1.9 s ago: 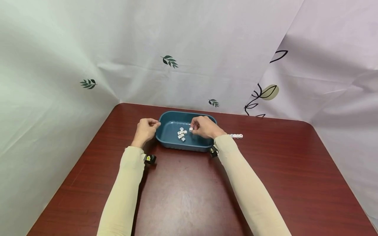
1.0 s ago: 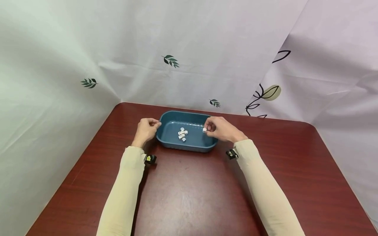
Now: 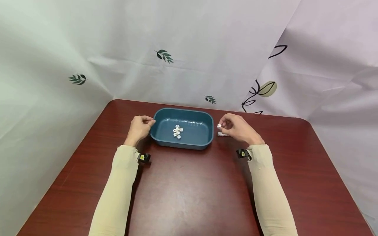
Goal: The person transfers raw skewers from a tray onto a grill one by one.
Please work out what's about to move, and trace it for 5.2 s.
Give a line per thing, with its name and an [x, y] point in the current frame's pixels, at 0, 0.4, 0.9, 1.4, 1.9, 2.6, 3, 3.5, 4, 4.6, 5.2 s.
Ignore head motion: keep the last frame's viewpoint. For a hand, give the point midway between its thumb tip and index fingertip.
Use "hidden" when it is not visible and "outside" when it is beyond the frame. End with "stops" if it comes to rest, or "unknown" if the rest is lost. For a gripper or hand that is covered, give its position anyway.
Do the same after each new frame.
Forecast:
small white cube bead: [219, 126] [225, 125] [235, 126] [242, 129] [244, 133] stops
right hand: [219, 129] [225, 127] [235, 128] [242, 131] [244, 135] [242, 135] [241, 135] [240, 128] [217, 122] [187, 123] [179, 129]

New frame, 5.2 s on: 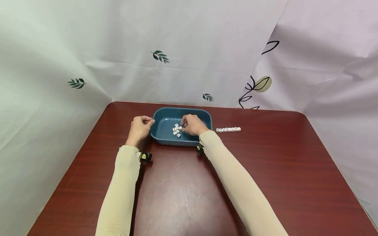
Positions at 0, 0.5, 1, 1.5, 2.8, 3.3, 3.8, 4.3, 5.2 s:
small white cube bead: [180, 128] [181, 128] [181, 128] [181, 126] [203, 122] [214, 122] [223, 122] [227, 122] [237, 123]
right hand: [178, 127] [177, 129] [178, 128] [179, 128] [202, 124] [213, 125] [223, 124] [227, 124] [237, 125]

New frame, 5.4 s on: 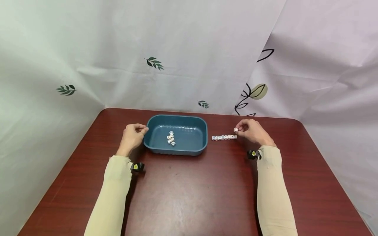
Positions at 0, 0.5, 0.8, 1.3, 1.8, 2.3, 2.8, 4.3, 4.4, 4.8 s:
small white cube bead: [236, 130] [240, 134] [240, 136] stops
right hand: [236, 133] [241, 136] [240, 138] [238, 139] [238, 139] [236, 135] [217, 129] [171, 148] stops

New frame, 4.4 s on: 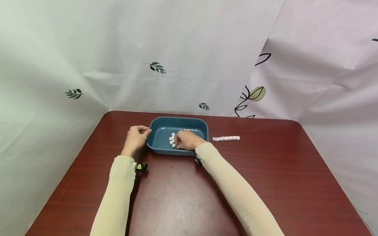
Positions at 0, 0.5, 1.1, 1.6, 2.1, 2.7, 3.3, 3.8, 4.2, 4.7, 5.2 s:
small white cube bead: [174, 145] [175, 144] [177, 143] [182, 140] [192, 136] [202, 133] [215, 130] [226, 131] [233, 131] [241, 133] [242, 137]
right hand: [173, 149] [172, 147] [175, 145] [180, 142] [190, 138] [200, 135] [216, 132] [225, 133] [233, 133] [242, 135] [243, 139]

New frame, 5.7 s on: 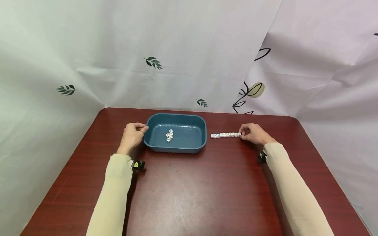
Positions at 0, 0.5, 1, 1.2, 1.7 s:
right hand: [240, 137] [239, 131] [221, 126] [213, 126] [191, 127]

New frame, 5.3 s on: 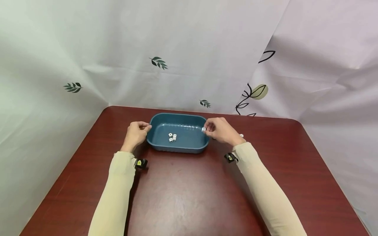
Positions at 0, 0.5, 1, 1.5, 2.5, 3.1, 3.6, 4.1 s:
small white cube bead: [204, 129] [216, 128] [224, 128] [232, 127] [246, 131] [245, 135] stops
right hand: [202, 132] [214, 132] [223, 131] [231, 130] [246, 133] stops

